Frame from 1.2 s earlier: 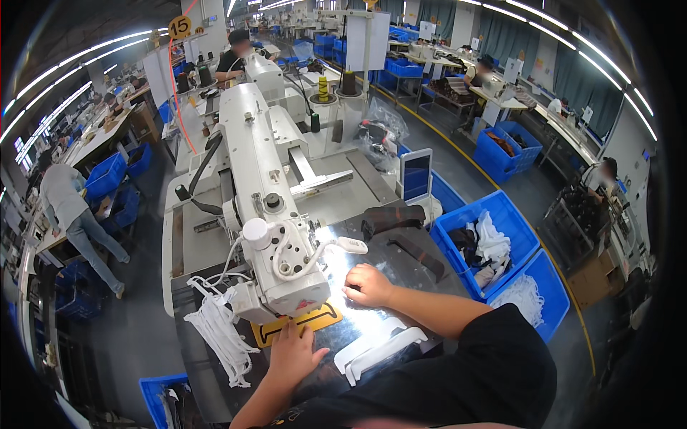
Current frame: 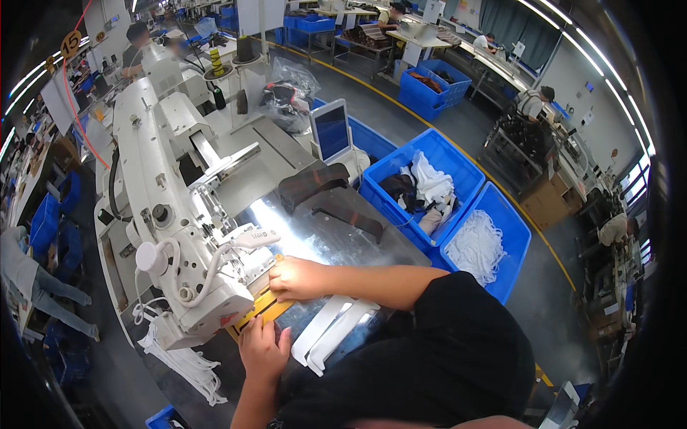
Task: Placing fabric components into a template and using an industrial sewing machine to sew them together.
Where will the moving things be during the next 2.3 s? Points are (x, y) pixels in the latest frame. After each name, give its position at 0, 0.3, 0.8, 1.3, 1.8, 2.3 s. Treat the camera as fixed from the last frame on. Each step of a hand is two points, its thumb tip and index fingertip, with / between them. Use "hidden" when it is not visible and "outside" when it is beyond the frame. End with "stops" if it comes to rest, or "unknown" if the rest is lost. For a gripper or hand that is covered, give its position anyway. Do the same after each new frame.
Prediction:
yellow sewing template: (261, 305) (283, 289) (289, 288) (290, 281) (283, 283) (287, 288)
left hand: (288, 332)/(270, 323) (294, 331)/(283, 322) (292, 328)/(280, 312) (291, 330)/(278, 310) (292, 325)/(276, 307) (308, 340)/(295, 322)
right hand: (283, 303)/(282, 291) (305, 291)/(300, 277) (318, 270)/(306, 267) (321, 273)/(322, 267) (310, 270)/(306, 258) (332, 313)/(327, 309)

